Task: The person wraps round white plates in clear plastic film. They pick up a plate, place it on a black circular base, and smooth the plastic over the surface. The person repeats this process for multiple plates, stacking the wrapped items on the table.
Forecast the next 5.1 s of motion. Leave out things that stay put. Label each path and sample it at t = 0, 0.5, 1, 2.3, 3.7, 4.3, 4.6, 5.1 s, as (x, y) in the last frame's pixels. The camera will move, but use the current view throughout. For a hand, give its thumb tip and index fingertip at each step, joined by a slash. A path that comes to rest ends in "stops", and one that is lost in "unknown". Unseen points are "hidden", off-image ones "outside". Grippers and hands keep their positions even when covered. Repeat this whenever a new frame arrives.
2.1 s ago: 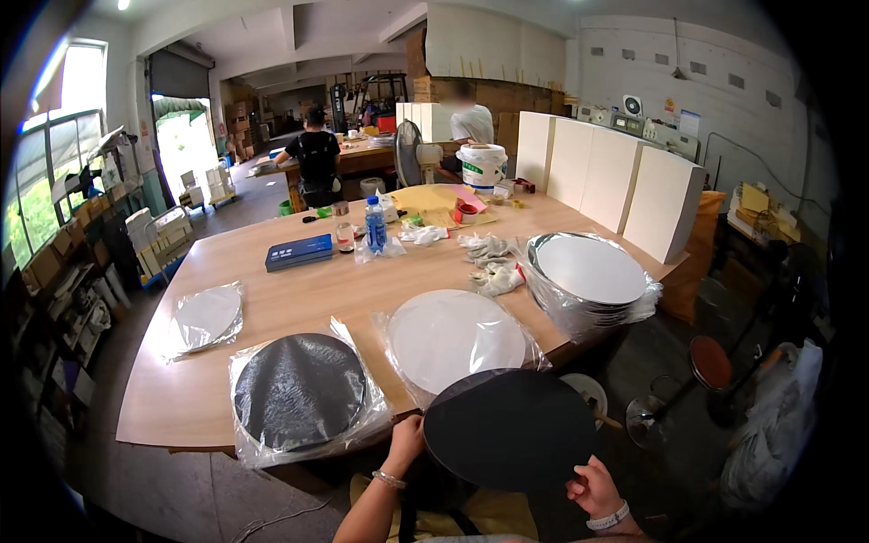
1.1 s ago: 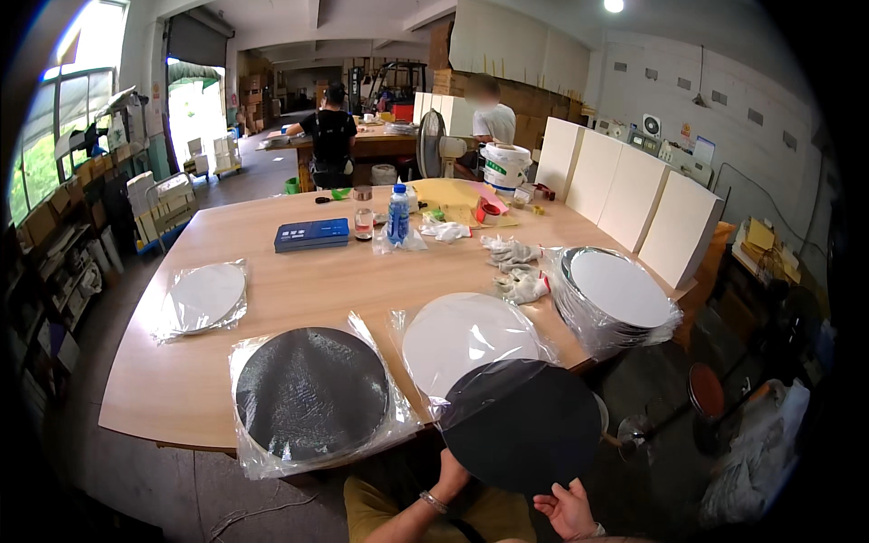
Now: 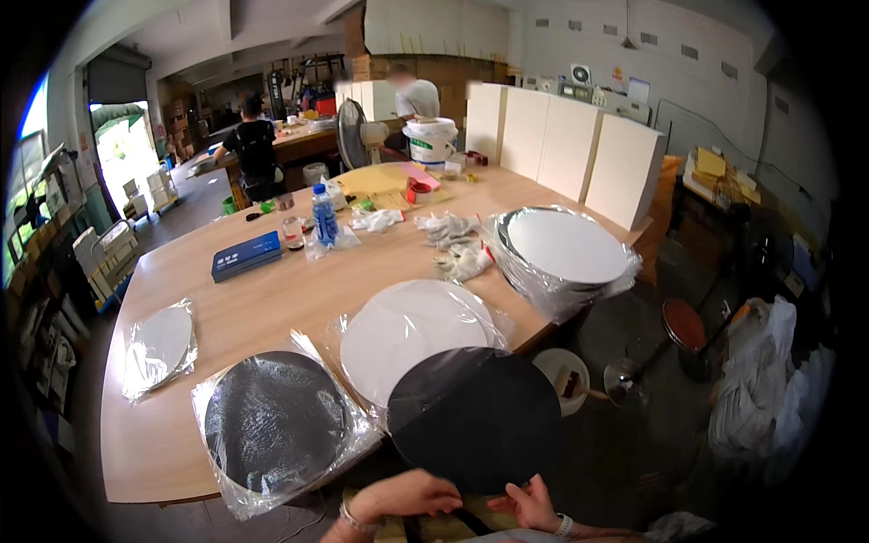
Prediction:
matte black round disc: (474, 418) (489, 438) (584, 450) (409, 313) (458, 293) (529, 458) (518, 447) (504, 426)
clear plastic bag with white disc: (415, 337) (420, 339) (430, 346) (419, 388) (417, 380) (425, 349) stops
left hand: (463, 503)/(460, 501) (500, 357)/(500, 355) (515, 342)/(509, 344) (536, 432)/(541, 415) (479, 445)/(486, 423) (432, 407)/(428, 402) (425, 416)/(420, 407) (424, 456)/(429, 454)
right hand: (512, 487)/(518, 479) (513, 504)/(515, 481) (636, 489)/(633, 476) (459, 328)/(451, 319) (507, 317)/(497, 306) (618, 460)/(603, 450) (606, 458)/(593, 447) (563, 472)/(567, 465)

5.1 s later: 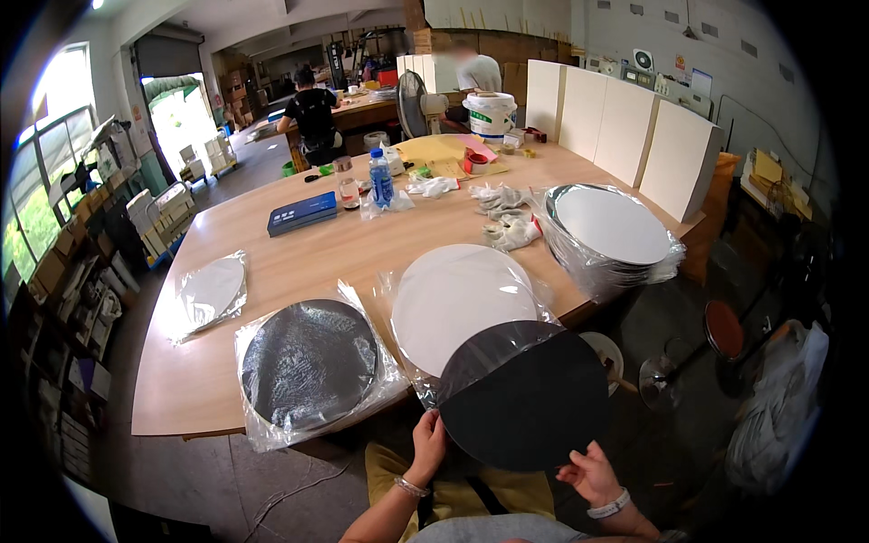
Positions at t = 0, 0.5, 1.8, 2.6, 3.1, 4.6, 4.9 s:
matte black round disc: (524, 395) (469, 330) (454, 319) (458, 327) (466, 329) (461, 322) (461, 322)
clear plastic bag with white disc: (462, 310) (470, 328) (453, 325) (456, 331) (466, 334) (461, 326) (461, 326)
white round disc: (611, 225) (611, 225) (611, 225) (611, 225) (611, 225) (602, 233) (444, 432)
left hand: (443, 414)/(448, 413) (463, 405)/(471, 408) (423, 422)/(426, 417) (418, 405)/(409, 407) (427, 407)/(426, 413) (305, 444)/(300, 426) (308, 431)/(310, 412)
right hand: (573, 452)/(578, 445) (497, 380)/(503, 381) (552, 342)/(553, 336) (544, 324)/(547, 327) (557, 323)/(565, 320) (654, 281)/(651, 275) (554, 411)/(536, 397)

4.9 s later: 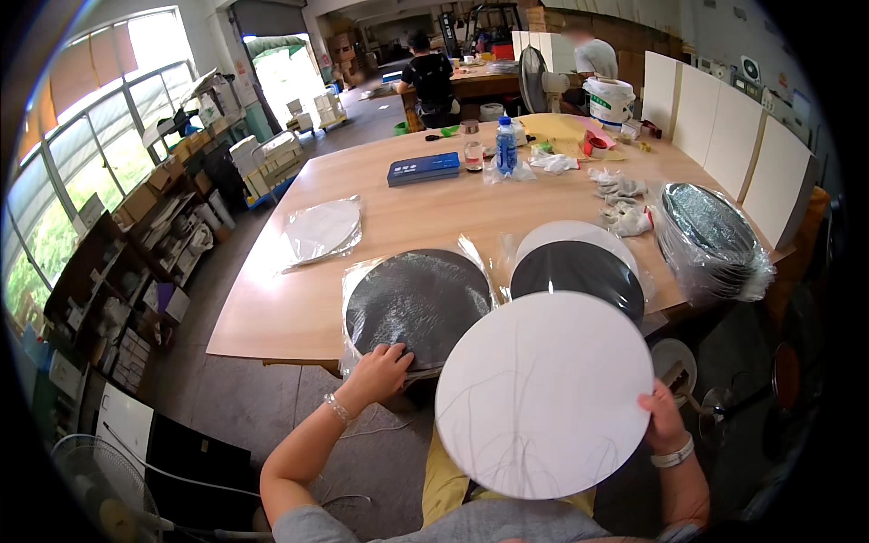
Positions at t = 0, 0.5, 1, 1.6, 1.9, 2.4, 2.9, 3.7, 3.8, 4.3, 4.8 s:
white round disc: (545, 394) (528, 433) (504, 401) (484, 399) (466, 394) (479, 393) (470, 395) (453, 388) (452, 390) (437, 365) (425, 353)
shiny dark disc in clear plastic bag: (417, 308) (421, 303) (422, 301) (422, 302) (418, 299) (427, 304) (424, 305) (411, 322) (410, 320) (384, 307) (408, 303)
left hand: (402, 374)/(410, 355) (419, 362)/(433, 351) (418, 361)/(440, 341) (394, 397)/(403, 404) (425, 398)/(426, 394) (437, 400)/(440, 396) (469, 400)/(471, 398) (469, 414)/(470, 413) (468, 417)/(468, 415) (465, 392)/(456, 384) (477, 336)/(464, 327)
right hand: (643, 396)/(629, 380) (628, 430)/(615, 416) (591, 418)/(584, 410) (544, 444)/(545, 438) (531, 440)/(532, 431) (550, 438)/(551, 429) (543, 440)/(544, 428) (506, 446)/(509, 427) (504, 444)/(505, 427) (441, 417)/(443, 397) (422, 396)/(429, 373)

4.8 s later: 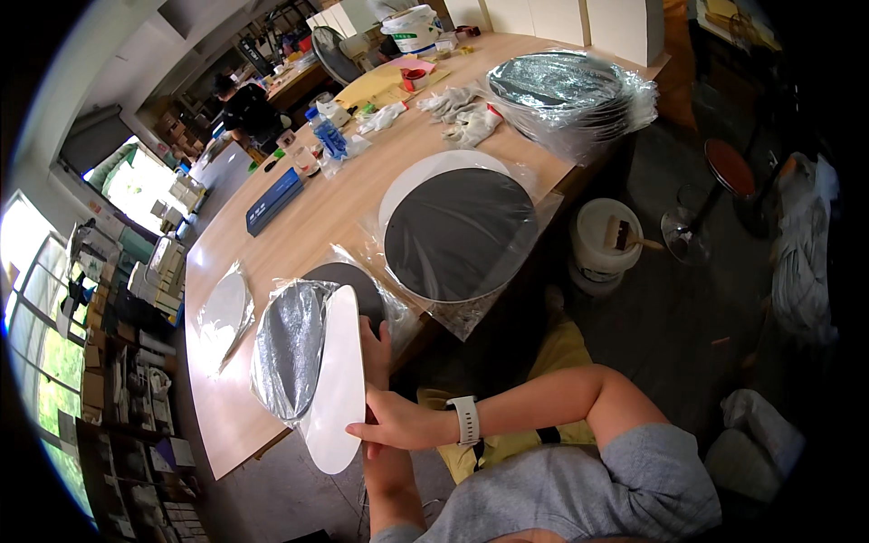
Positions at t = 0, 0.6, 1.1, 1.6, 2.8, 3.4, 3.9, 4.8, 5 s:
white round disc: (337, 381) (363, 384) (360, 385) (338, 338) hidden hidden hidden hidden hidden
shiny dark disc in clear plastic bag: (291, 350) (292, 353) (303, 356) (300, 350) (313, 351) (321, 349) (312, 351) (329, 355) (331, 356)
left hand: (383, 328)/(367, 328) (401, 378)/(389, 370) (433, 375)/(421, 364) (434, 369)/(417, 351) (354, 457)/(351, 463) (335, 454)/(341, 457) (327, 460)/(335, 462) (335, 450)/(341, 455) (342, 444)/(347, 450)
right hand: (346, 427)/(345, 400) (408, 400)/(401, 394) (379, 379)/(373, 377) (354, 363)/(351, 372) (414, 320)/(397, 318) (404, 294)/(405, 297) (422, 337)/(393, 316) (403, 306)/(413, 308) (404, 311)/(414, 309)

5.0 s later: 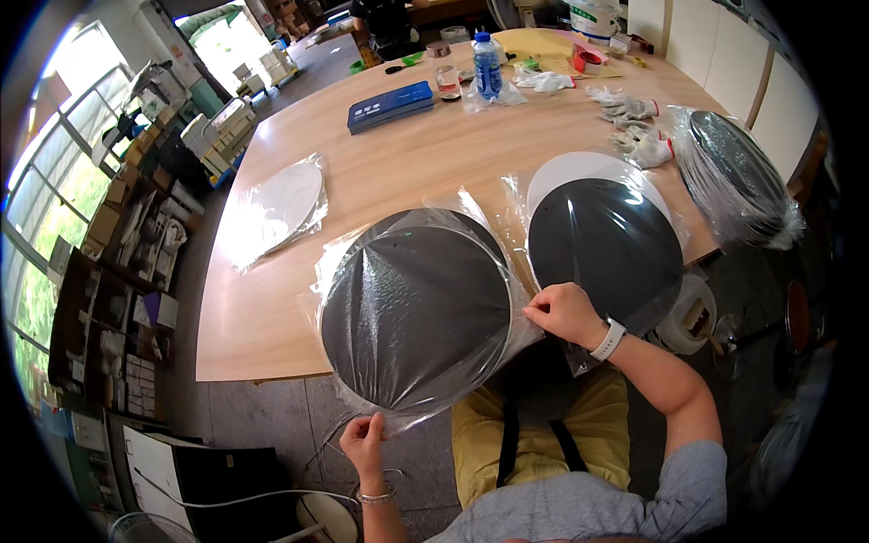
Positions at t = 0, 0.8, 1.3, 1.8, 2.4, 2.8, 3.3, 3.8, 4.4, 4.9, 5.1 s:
shiny dark disc in clear plastic bag: (415, 318) (419, 313) (406, 340) (452, 304) (588, 250) (589, 244) (610, 227) (736, 138) (731, 158) stops
clear plastic bag with white disc: (588, 166) (588, 166) (588, 166) (588, 166) (588, 166) (588, 166) (588, 166) (588, 166) (588, 166) (586, 213) (590, 220)
left hand: (376, 415)/(377, 422) (321, 392)/(316, 378) (340, 401)/(329, 386) (382, 409)/(353, 377) (589, 316)/(574, 284) (615, 326)/(621, 313) (630, 386)/(645, 373) (567, 381)/(562, 351) (611, 278)/(605, 263) (599, 271)/(591, 265) (591, 278)/(588, 273)
right hand: (528, 311)/(536, 312) (511, 254)/(508, 245) (497, 294)/(492, 290) (586, 314)/(590, 263) (690, 234)/(697, 223) (660, 326)/(647, 331) (684, 265)/(676, 261) (784, 186)/(780, 190) (787, 205)/(786, 212) (656, 219)/(657, 218) (661, 235)/(662, 234)

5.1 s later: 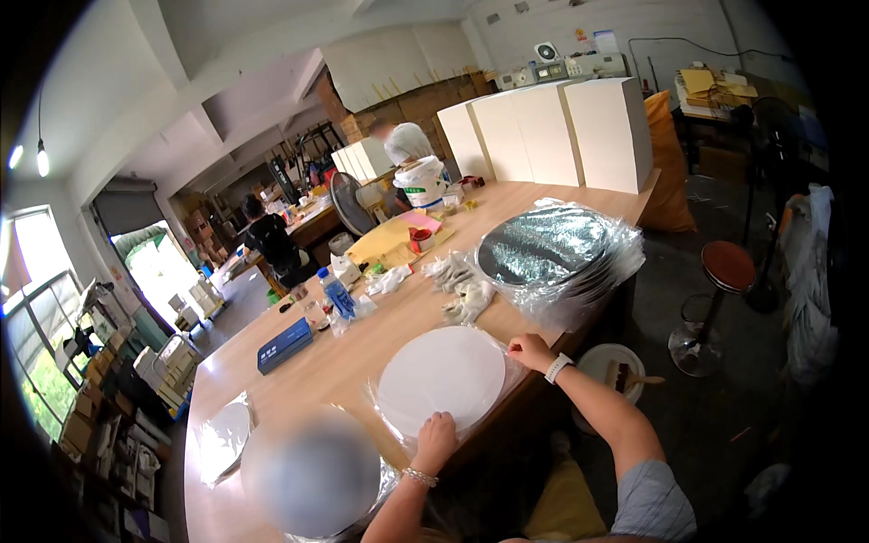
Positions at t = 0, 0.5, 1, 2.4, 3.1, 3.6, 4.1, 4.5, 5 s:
clear plastic bag with white disc: (441, 381) (443, 383) (447, 385) (451, 384) (454, 386) (450, 387) (454, 385) stops
left hand: (452, 425)/(450, 423) (454, 429)/(452, 423) (456, 424)/(454, 422) (482, 436)/(477, 395) (482, 428)/(482, 394) (481, 429)/(478, 396) (486, 434)/(483, 405) (491, 441)/(503, 432) (494, 421)/(489, 404)
right hand: (508, 357)/(510, 355) (471, 421)/(469, 418) (472, 427)/(473, 422) (549, 430)/(538, 416) (484, 458)/(475, 447) (485, 488)/(477, 484) (521, 410)/(524, 410) (527, 407)/(525, 392) (532, 403)/(523, 382)

